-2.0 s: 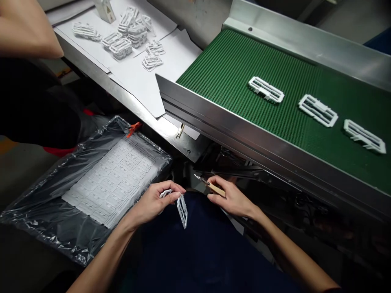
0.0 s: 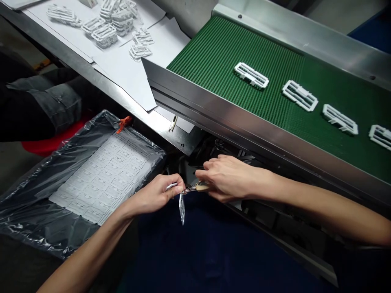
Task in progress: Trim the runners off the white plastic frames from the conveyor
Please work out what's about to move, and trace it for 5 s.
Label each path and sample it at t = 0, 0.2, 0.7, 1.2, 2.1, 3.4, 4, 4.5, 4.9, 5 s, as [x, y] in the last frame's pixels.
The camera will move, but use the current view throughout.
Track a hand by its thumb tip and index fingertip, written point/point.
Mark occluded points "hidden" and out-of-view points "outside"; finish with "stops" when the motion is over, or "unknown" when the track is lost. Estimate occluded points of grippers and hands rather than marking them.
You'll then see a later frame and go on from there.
wooden-handled cutting nippers: [198, 188] [198, 184] [210, 178] [207, 181] [208, 182] [192, 173] [211, 165] [209, 166] [200, 163] [195, 171]
white plastic frame stack: [171, 186] [169, 185] [168, 196] [172, 194] [171, 199] [171, 168] [171, 177] [174, 178] [176, 178] [179, 177]
white plastic frame: [182, 208] [181, 206] [175, 192] [178, 193] [178, 198] [182, 173] [201, 172] [199, 175] [189, 173] [182, 175]
left hand: [185, 187]/[181, 193] [183, 183]/[182, 191] [178, 175]/[185, 174] [179, 172]/[188, 174] [178, 174]/[189, 173] [180, 156]/[181, 156] [172, 156]/[181, 155] [177, 156]/[182, 157] [180, 154]/[183, 158] [182, 154]/[183, 156]
right hand: [209, 188]/[207, 182] [208, 184]/[207, 181] [208, 184]/[209, 178] [205, 188]/[207, 175] [206, 190]/[210, 182] [181, 181]/[190, 175] [209, 167]/[199, 173] [207, 170]/[196, 175] [192, 176]/[190, 173] [184, 177]/[187, 171]

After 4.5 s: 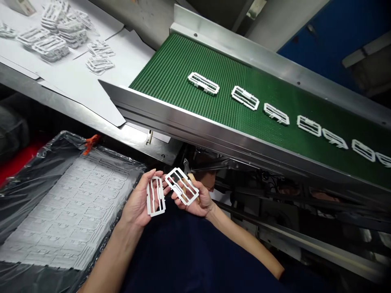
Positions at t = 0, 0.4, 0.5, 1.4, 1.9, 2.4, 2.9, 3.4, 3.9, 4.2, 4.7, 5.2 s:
wooden-handled cutting nippers: [191, 176] [180, 175] [177, 185] [206, 78] [177, 145] [177, 190] [183, 203] [184, 204] [197, 204] [198, 206] [201, 209] [212, 192]
white plastic frame stack: [156, 196] [158, 196] [161, 195] [129, 190] [127, 193] [151, 215] [140, 211] [153, 208] [159, 207] [164, 206] [171, 209] [168, 223]
white plastic frame: [182, 186] [171, 187] [164, 191] hidden hidden hidden hidden hidden hidden hidden hidden hidden
white plastic frame: [203, 83] [203, 83] [203, 83] [196, 74] [152, 181] [160, 204] [171, 223] [173, 224] [176, 228] [179, 230] [185, 234] [184, 219]
left hand: [157, 172]/[162, 172] [159, 171]/[163, 173] [160, 170]/[163, 171] [133, 168]/[132, 165] [162, 201]/[146, 165] [169, 216]/[170, 196] [162, 214]/[165, 209] [167, 208]/[169, 212] [176, 204]/[173, 213] [180, 205]/[175, 215] [188, 208]/[181, 218] [185, 210]/[189, 203]
right hand: [189, 180]/[179, 187] [174, 191]/[172, 187] [165, 193]/[169, 186] [204, 87]/[208, 79] [149, 181]/[170, 184] [161, 219]/[166, 196] [167, 233]/[172, 207] [169, 237]/[174, 207] [197, 214]/[194, 202] [208, 210]/[203, 202] [213, 207]/[216, 205] [213, 198]/[217, 197]

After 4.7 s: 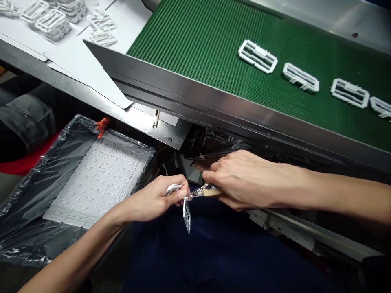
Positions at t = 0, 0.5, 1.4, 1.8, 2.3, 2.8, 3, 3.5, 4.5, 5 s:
wooden-handled cutting nippers: [205, 191] [219, 175] [206, 178] [206, 178] [206, 174] [207, 172] [198, 173] [196, 166] [194, 164] [216, 164]
white plastic frame stack: [173, 189] [171, 203] [169, 198] [169, 198] [169, 196] [168, 197] [168, 191] [166, 184] [160, 184] [161, 172]
white plastic frame: [186, 214] [188, 200] [175, 195] [174, 196] [173, 195] [174, 194] [177, 179] [182, 169] [180, 170] [161, 171]
left hand: [191, 190]/[183, 199] [188, 192]/[194, 185] [169, 179]/[185, 185] [169, 179]/[185, 187] [168, 176]/[187, 177] [169, 176]/[184, 173] [168, 167]/[178, 159] [175, 158]/[177, 155] [167, 156]/[172, 159] [154, 153]/[164, 148]
right hand: [219, 190]/[222, 188] [220, 182]/[225, 181] [209, 183]/[207, 174] [209, 181]/[210, 178] [207, 177]/[211, 177] [203, 178]/[207, 174] [190, 182]/[198, 177] [188, 177]/[185, 176] [189, 170]/[183, 178] [203, 171]/[206, 172]

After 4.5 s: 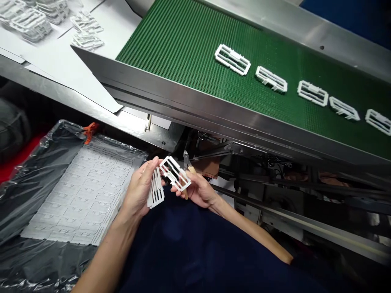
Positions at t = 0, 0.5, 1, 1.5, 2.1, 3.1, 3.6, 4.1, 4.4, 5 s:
wooden-handled cutting nippers: [189, 166] [210, 166] [256, 146] [238, 45] [198, 124] [184, 157] [184, 165] [183, 175] [179, 187] [198, 193]
white plastic frame stack: [155, 188] [156, 176] [158, 175] [160, 168] [118, 185] [133, 201] [127, 191] [133, 191] [138, 207] [156, 203]
white plastic frame: [175, 173] [156, 175] hidden hidden hidden hidden hidden hidden hidden hidden
white plastic frame: [232, 59] [232, 59] [232, 59] [228, 43] [154, 160] [168, 182] [169, 190] [167, 198] [166, 208] [178, 218]
left hand: [161, 160]/[166, 162] [148, 158]/[158, 152] [160, 158]/[161, 150] [162, 153]/[163, 152] [124, 151]/[137, 144] [152, 174]/[150, 182] [149, 179]/[150, 182] [151, 184]/[149, 192] [158, 189]/[156, 197] [175, 191]/[173, 200]
right hand: [184, 172]/[179, 180] [198, 173]/[201, 173] [244, 146]/[245, 151] [231, 66]/[241, 51] [180, 159]/[191, 144] [181, 179]/[180, 169] [182, 187]/[181, 176] [179, 196]/[179, 186] [175, 207]/[176, 198] [215, 196]/[199, 186]

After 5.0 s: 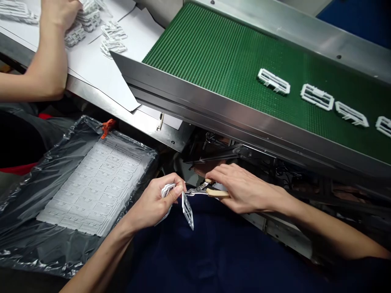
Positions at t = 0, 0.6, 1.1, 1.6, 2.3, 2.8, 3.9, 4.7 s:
wooden-handled cutting nippers: [206, 190] [211, 191] [219, 179] [220, 176] [214, 179] [218, 180] [278, 66] [211, 161]
white plastic frame stack: [167, 195] [178, 189] [173, 199] [175, 194] [176, 195] [179, 195] [184, 184] [171, 198]
white plastic frame: [188, 211] [194, 211] [191, 208] [188, 196] [188, 196] [191, 196] hidden hidden
white plastic frame: [274, 81] [274, 81] [274, 81] [274, 81] [274, 81] [274, 81] [270, 66] [184, 177]
left hand: [186, 185]/[183, 195] [195, 185]/[191, 196] [193, 184]/[192, 188] [185, 180]/[196, 175] [184, 183]/[195, 178] [187, 185]/[197, 179] [190, 174]/[186, 172] [185, 170]/[187, 172]
right hand: [223, 194]/[208, 184] [228, 194]/[224, 189] [224, 185]/[226, 186] [221, 183]/[221, 180] [227, 183]/[217, 174] [229, 182]/[221, 177] [269, 83]/[278, 72] [205, 175]/[201, 161]

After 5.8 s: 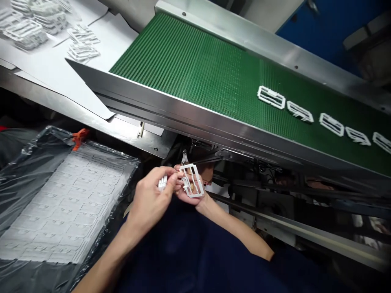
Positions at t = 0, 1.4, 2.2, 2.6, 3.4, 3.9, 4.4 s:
wooden-handled cutting nippers: [186, 163] [194, 193] [196, 196] [197, 197] [194, 177] [173, 183] [170, 189]
white plastic frame stack: [162, 183] [151, 203] [161, 201] [162, 202] [155, 212] [137, 222] [134, 225]
white plastic frame: [192, 181] [173, 217] [179, 219] [181, 218] [173, 216] [148, 214] [143, 219]
left hand: [179, 176]/[180, 174] [169, 198]/[169, 206] [177, 197]/[176, 206] [179, 197]/[177, 206] [172, 191]/[173, 198] [140, 195]/[154, 191] [138, 199]/[153, 195]
right hand: [183, 175]/[179, 169] [199, 197]/[191, 191] [209, 196]/[206, 191] [213, 196]/[207, 192] [196, 180]/[201, 181] [175, 186]/[172, 178] [176, 190]/[173, 181]

